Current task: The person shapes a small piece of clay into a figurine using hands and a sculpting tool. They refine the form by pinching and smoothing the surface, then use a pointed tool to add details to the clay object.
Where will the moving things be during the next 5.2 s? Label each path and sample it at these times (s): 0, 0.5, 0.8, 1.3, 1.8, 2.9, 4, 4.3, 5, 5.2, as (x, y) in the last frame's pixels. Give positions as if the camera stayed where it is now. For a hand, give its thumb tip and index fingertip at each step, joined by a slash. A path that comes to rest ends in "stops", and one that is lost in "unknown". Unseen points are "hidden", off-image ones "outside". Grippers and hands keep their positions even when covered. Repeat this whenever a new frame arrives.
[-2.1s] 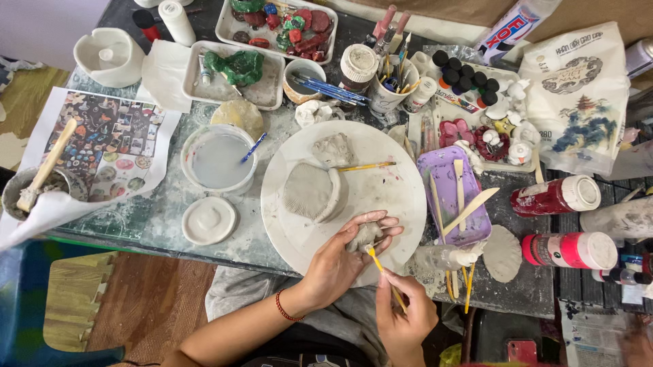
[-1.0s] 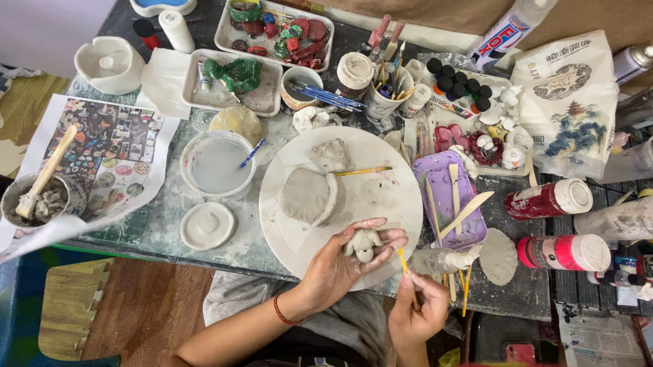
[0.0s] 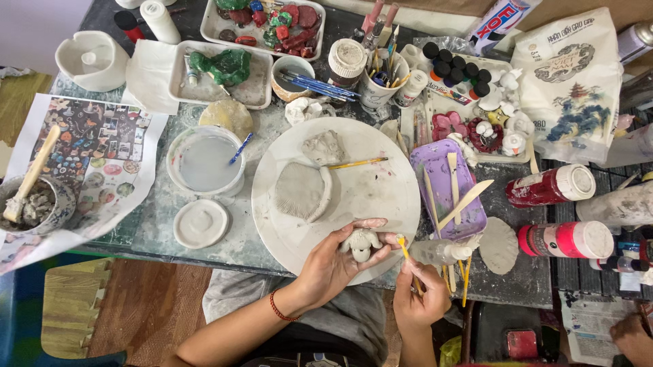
right hand: (407, 264)/(417, 261) (408, 263)/(417, 262) (407, 264)/(417, 263) (407, 265)/(417, 266) (423, 271)/(424, 265) (415, 264)/(415, 262) (423, 269)/(429, 264) (418, 268)/(424, 262) (419, 268)/(422, 264) (428, 269)/(429, 264)

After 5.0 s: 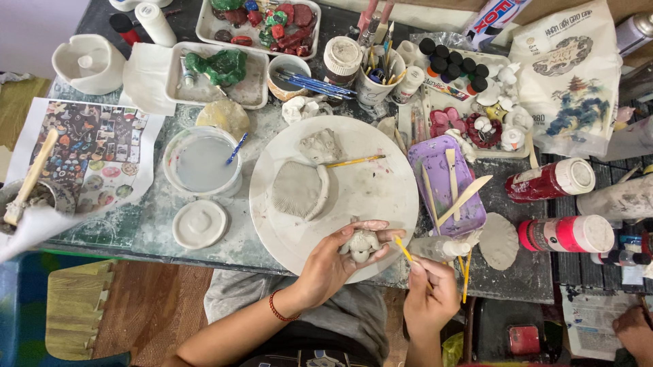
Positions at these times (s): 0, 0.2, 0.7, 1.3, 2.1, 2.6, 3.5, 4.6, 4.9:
small grey clay figurine: (360, 244) (358, 242) (359, 238) (360, 236) (362, 237) (357, 238) (343, 232) (356, 240) (357, 240)
yellow plastic sculpting tool: (411, 260) (420, 260) (393, 273) (369, 264) (377, 266) (402, 263) (376, 222) (409, 263) (417, 262)
left hand: (352, 226)/(382, 227) (348, 223)/(378, 225) (346, 221)/(383, 216) (345, 221)/(380, 215) (355, 233)/(384, 220) (346, 223)/(380, 216) (322, 222)/(358, 210) (343, 227)/(380, 219) (345, 226)/(381, 219)
right hand: (417, 264)/(420, 260) (426, 264)/(427, 260) (394, 275)/(401, 271) (367, 265)/(375, 260) (375, 266)/(384, 264) (405, 269)/(413, 264) (380, 230)/(392, 228) (410, 267)/(412, 261) (414, 262)/(417, 261)

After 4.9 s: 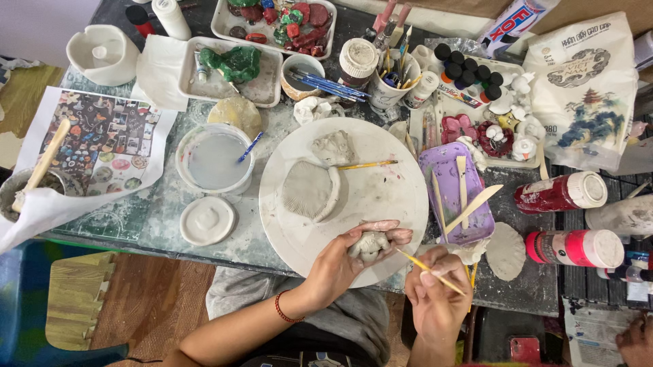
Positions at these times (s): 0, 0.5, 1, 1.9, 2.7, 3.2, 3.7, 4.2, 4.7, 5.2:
yellow plastic sculpting tool: (428, 271) (417, 247) (428, 242) (417, 246) (411, 255) (408, 261) (421, 255) (414, 251) (430, 248) (417, 263)
right hand: (426, 271)/(429, 270) (412, 249)/(421, 242) (428, 242)/(434, 237) (411, 247)/(421, 240) (402, 255)/(416, 249) (398, 259)/(413, 254) (412, 254)/(429, 249) (407, 254)/(418, 247) (427, 245)/(435, 242) (424, 266)/(432, 267)

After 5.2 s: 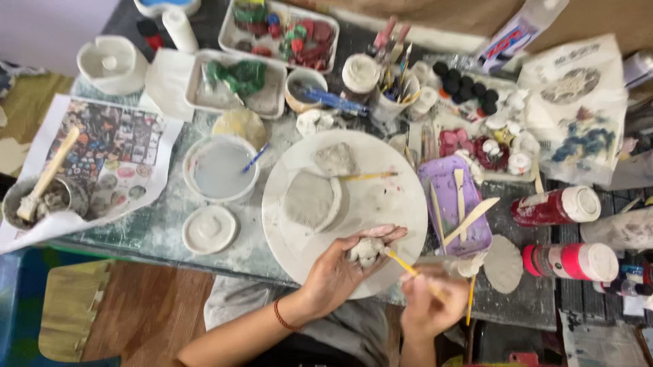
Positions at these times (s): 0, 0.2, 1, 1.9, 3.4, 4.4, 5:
small grey clay figurine: (366, 252) (365, 252) (378, 268) (380, 263) (391, 270) (384, 268) (383, 265)
yellow plastic sculpting tool: (416, 274) (385, 280) (429, 292) (439, 295) (433, 295) (434, 308) (399, 294)
left hand: (355, 238)/(391, 230) (355, 235)/(390, 229) (367, 250)/(401, 249) (367, 245)/(402, 246) (378, 262)/(412, 259) (375, 251)/(410, 252) (373, 247)/(412, 249)
right hand: (423, 277)/(430, 278) (384, 287)/(386, 280) (436, 294)/(438, 297) (444, 299)/(448, 301) (425, 293)/(442, 298) (435, 308)/(445, 314) (396, 301)/(400, 298)

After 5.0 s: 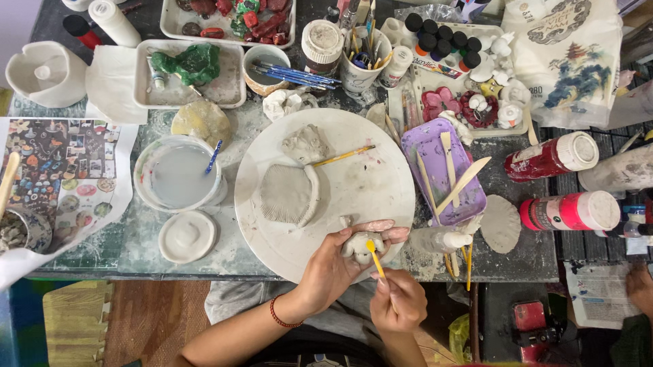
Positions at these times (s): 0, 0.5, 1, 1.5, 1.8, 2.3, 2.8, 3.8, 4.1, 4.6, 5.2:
yellow plastic sculpting tool: (382, 273) (381, 274) (401, 293) (400, 295) (403, 294) (414, 285) (411, 275) (372, 192) stops
clear spray bottle with white nozzle: (437, 240) (437, 240) (437, 240) (437, 240) (437, 240) (437, 240) (437, 240) (437, 240) (437, 240) (429, 291) (420, 324)
left hand: (350, 228)/(391, 225) (350, 230)/(387, 221) (362, 240)/(382, 230) (366, 242)/(385, 230) (374, 250)/(388, 229) (362, 240)/(383, 233) (351, 231)/(378, 234) (368, 244)/(383, 217) (369, 255)/(377, 211) (343, 222)/(381, 215) (348, 229)/(382, 216)
right hand: (382, 278)/(387, 274) (380, 281)/(392, 290) (406, 302)/(423, 309) (407, 302)/(422, 309) (410, 301)/(423, 309) (420, 295)/(432, 299) (419, 285)/(430, 289) (385, 250)/(395, 228) (428, 247)/(469, 250) (412, 292)/(463, 264) (415, 334)/(431, 257)

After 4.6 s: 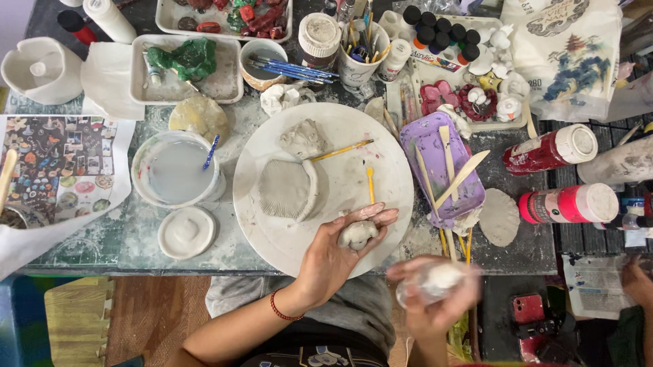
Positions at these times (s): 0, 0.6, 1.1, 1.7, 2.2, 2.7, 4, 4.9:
small grey clay figurine: (357, 234) (357, 237) (358, 236) (356, 236) (357, 235) (350, 229) (364, 243) (374, 248)
clear spray bottle with white nozzle: (428, 285) (420, 318) (413, 302) (435, 305) (440, 297) (446, 241) (449, 237) (449, 237)
left hand: (342, 218)/(380, 210) (347, 224)/(381, 211) (349, 225)/(380, 206) (347, 225)/(377, 206) (345, 222)/(378, 209) (335, 218)/(369, 199) (377, 255)/(383, 208) (389, 267)/(384, 217)
right hand: (412, 287)/(462, 258) (414, 327)/(430, 252) (389, 292)/(426, 284) (410, 291)/(452, 289) (415, 282)/(461, 280) (432, 232)/(480, 232) (363, 265)/(380, 229) (375, 251)/(394, 243)

